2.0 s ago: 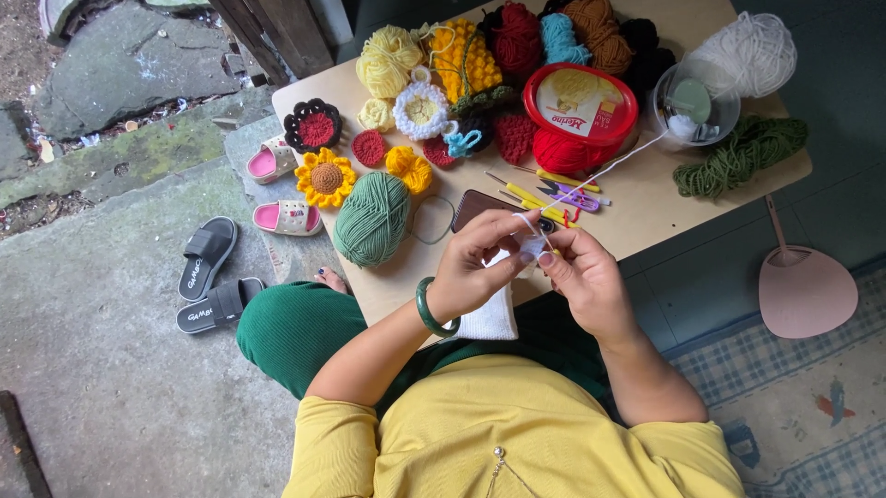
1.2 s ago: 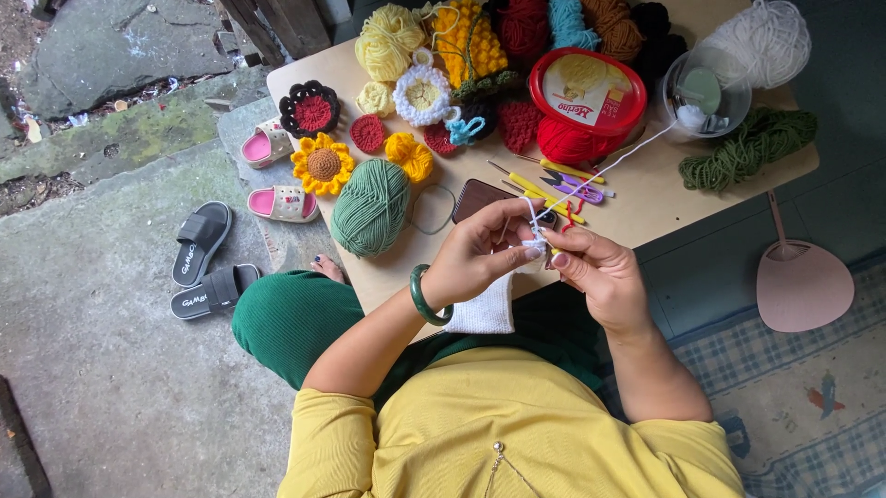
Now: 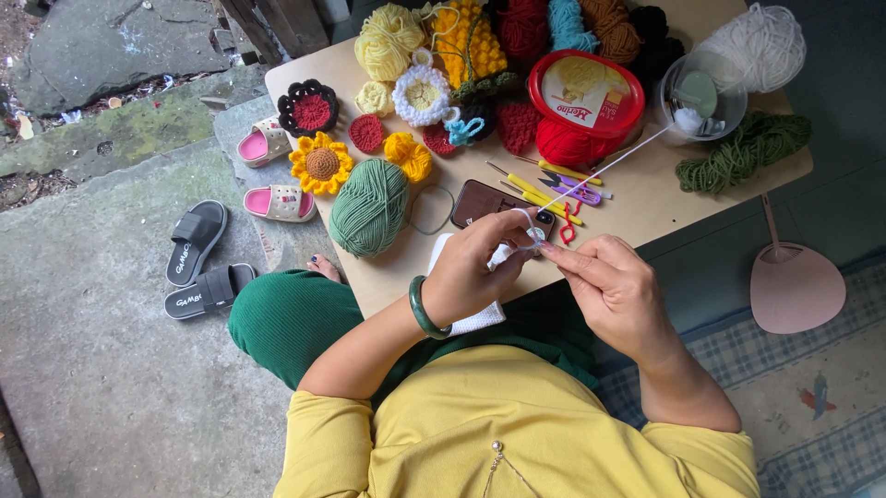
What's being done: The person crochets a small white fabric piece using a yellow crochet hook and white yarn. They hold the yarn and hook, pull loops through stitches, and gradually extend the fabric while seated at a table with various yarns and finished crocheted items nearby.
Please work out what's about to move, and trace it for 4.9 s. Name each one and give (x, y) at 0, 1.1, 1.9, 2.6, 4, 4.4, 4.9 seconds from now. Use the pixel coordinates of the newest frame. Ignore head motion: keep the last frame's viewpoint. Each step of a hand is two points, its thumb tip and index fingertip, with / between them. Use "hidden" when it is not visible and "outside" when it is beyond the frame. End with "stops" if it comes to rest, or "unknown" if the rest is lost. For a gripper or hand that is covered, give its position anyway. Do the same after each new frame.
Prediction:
white crocheted fabric piece: (473, 282) (491, 278) (492, 269) (488, 268) (485, 277) (495, 291) (488, 295)
left hand: (529, 250)/(535, 217) (534, 253)/(528, 207) (534, 255)/(529, 211) (529, 255)/(533, 224) (530, 251)/(551, 233) (539, 257)/(533, 199) (532, 250)/(527, 195)
right hand: (561, 262)/(544, 248) (554, 266)/(543, 244) (556, 270)/(544, 248) (552, 269)/(544, 252) (554, 265)/(550, 236) (552, 258)/(563, 233) (555, 255)/(553, 244)

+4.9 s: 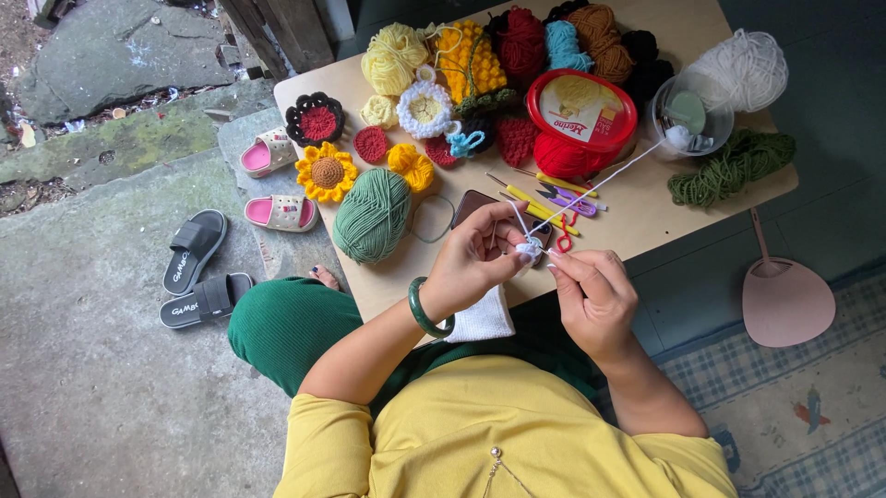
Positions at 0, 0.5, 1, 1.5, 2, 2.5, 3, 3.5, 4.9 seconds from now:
yellow crochet hook: (558, 259) (555, 273) (555, 256) (562, 261) (563, 276) (552, 273) stops
white crocheted fabric piece: (487, 302) (477, 298) (476, 305) (467, 308) (462, 310) (465, 302) (466, 296) (464, 286) (474, 278)
left hand: (530, 258)/(526, 206) (530, 268)/(539, 223) (534, 258)/(537, 212) (526, 262)/(537, 223) (523, 274)/(538, 244) (534, 277)/(544, 234) (526, 268)/(535, 234) (521, 256)/(533, 234) (534, 260)/(546, 235)
right hand: (552, 263)/(550, 252) (553, 274)/(549, 252) (556, 260)/(557, 234) (561, 266)/(553, 255) (564, 279)/(558, 275) (551, 275)/(539, 256) (568, 279)/(541, 266) (554, 275)/(540, 256) (562, 277)/(543, 262)

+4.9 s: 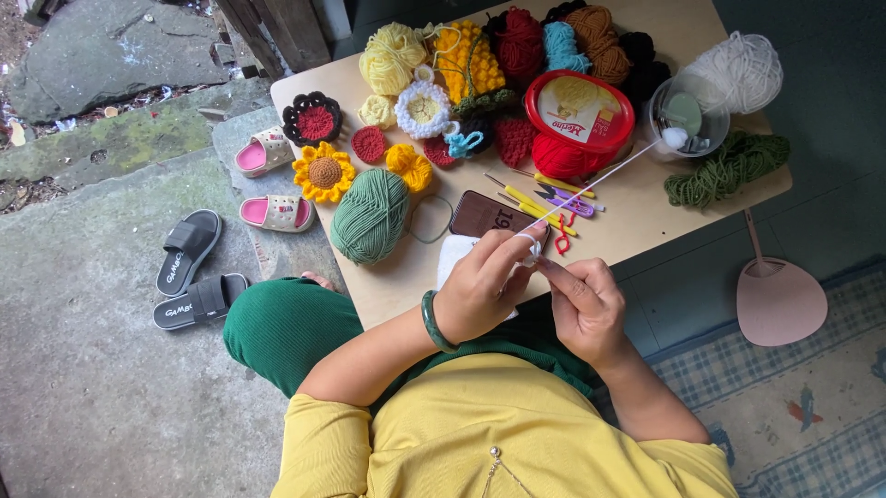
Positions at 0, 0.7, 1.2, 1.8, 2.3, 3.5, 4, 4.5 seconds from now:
yellow crochet hook: (554, 271) (557, 273) (565, 282) (552, 265) (563, 266) (573, 276) (569, 277) (569, 286)
white crocheted fabric piece: (473, 279) (475, 284) (486, 290) (488, 293) (484, 306) (474, 315) (465, 315) (465, 305)
left hand: (533, 260)/(545, 236) (534, 267)/(551, 244) (538, 265)/(546, 234) (539, 258)/(539, 210) (536, 265)/(534, 209) (541, 268)/(552, 226) (533, 271)/(550, 239) (535, 285)/(551, 257)
right hand: (560, 278)/(542, 262) (562, 278)/(546, 263) (555, 278)/(555, 259) (552, 268)/(569, 254) (554, 267)/(557, 259) (558, 270)/(563, 261) (566, 275)/(562, 268) (571, 287)/(566, 274)

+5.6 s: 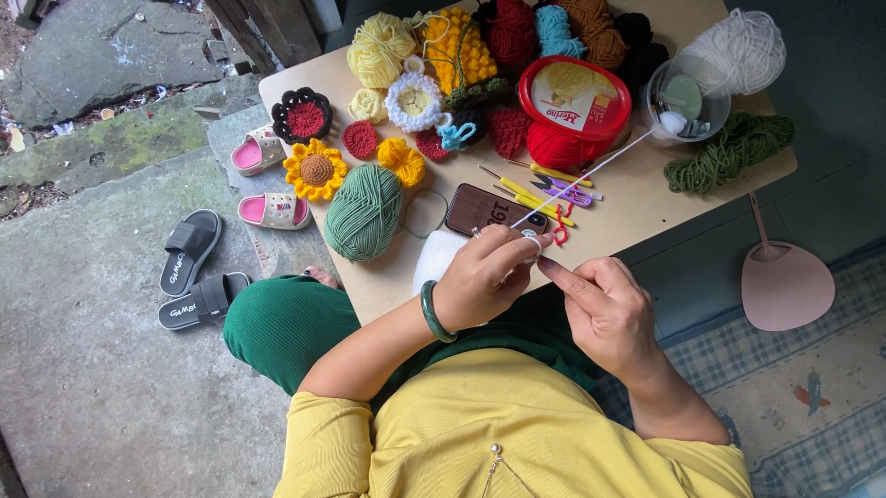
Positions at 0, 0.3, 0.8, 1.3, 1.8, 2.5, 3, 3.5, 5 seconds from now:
yellow crochet hook: (556, 271) (554, 268) (563, 277) (555, 258) (547, 275) (552, 259) (557, 267) (551, 253) (562, 260)
white crocheted fabric piece: (451, 268) (450, 267) (451, 265) (466, 276) (450, 269) (464, 286) (466, 291) (466, 302) (474, 281)
left hand: (526, 258)/(544, 248) (525, 255)/(541, 248) (526, 248)/(546, 234) (532, 244)/(535, 217) (530, 243)/(542, 224) (527, 253)/(524, 211) (522, 254)/(532, 228) (537, 254)/(543, 215) (533, 261)/(550, 231)
right hand: (570, 280)/(543, 266) (558, 275)/(538, 260) (551, 265)/(538, 249) (553, 260)/(543, 242) (544, 263)/(543, 242) (544, 256)/(541, 246) (554, 269)/(548, 249) (550, 255)/(548, 235) (564, 266)/(554, 247)

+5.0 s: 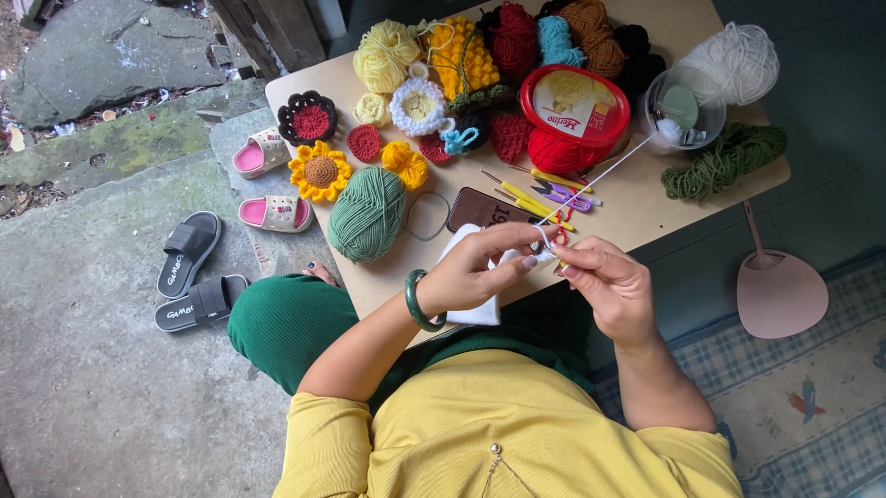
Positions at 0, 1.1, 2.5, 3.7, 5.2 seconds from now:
white crocheted fabric piece: (476, 282) (498, 269) (505, 268) (509, 270) (505, 279)
left hand: (534, 263)/(551, 234) (521, 253)/(538, 225) (529, 252)/(540, 235) (526, 253)/(532, 223) (517, 259)/(540, 230)

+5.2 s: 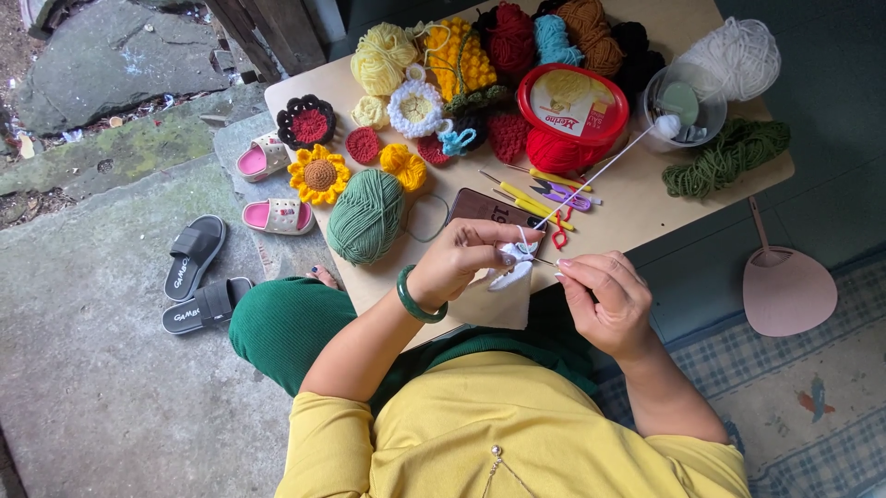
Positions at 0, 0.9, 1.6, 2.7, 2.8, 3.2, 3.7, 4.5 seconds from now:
yellow crochet hook: (563, 268) (559, 275) (586, 277) (565, 265) (565, 267) (562, 268) (563, 275) (578, 254)
white crocheted fabric piece: (504, 279) (507, 288) (509, 288) (516, 284) (516, 285) (514, 283) (452, 270) (494, 281)
left hand: (515, 259)/(538, 230) (542, 282)/(550, 248) (537, 273)/(543, 252) (538, 268)/(542, 255) (537, 267)/(541, 254) (527, 266)/(537, 263) (520, 273)/(527, 272) (556, 258)/(560, 239)
right hand: (561, 269)/(559, 263) (562, 279)/(548, 257) (578, 280)/(553, 269) (562, 277)/(548, 262) (566, 275)/(550, 261) (562, 275)/(548, 263) (560, 277)/(536, 273) (580, 266)/(564, 250)

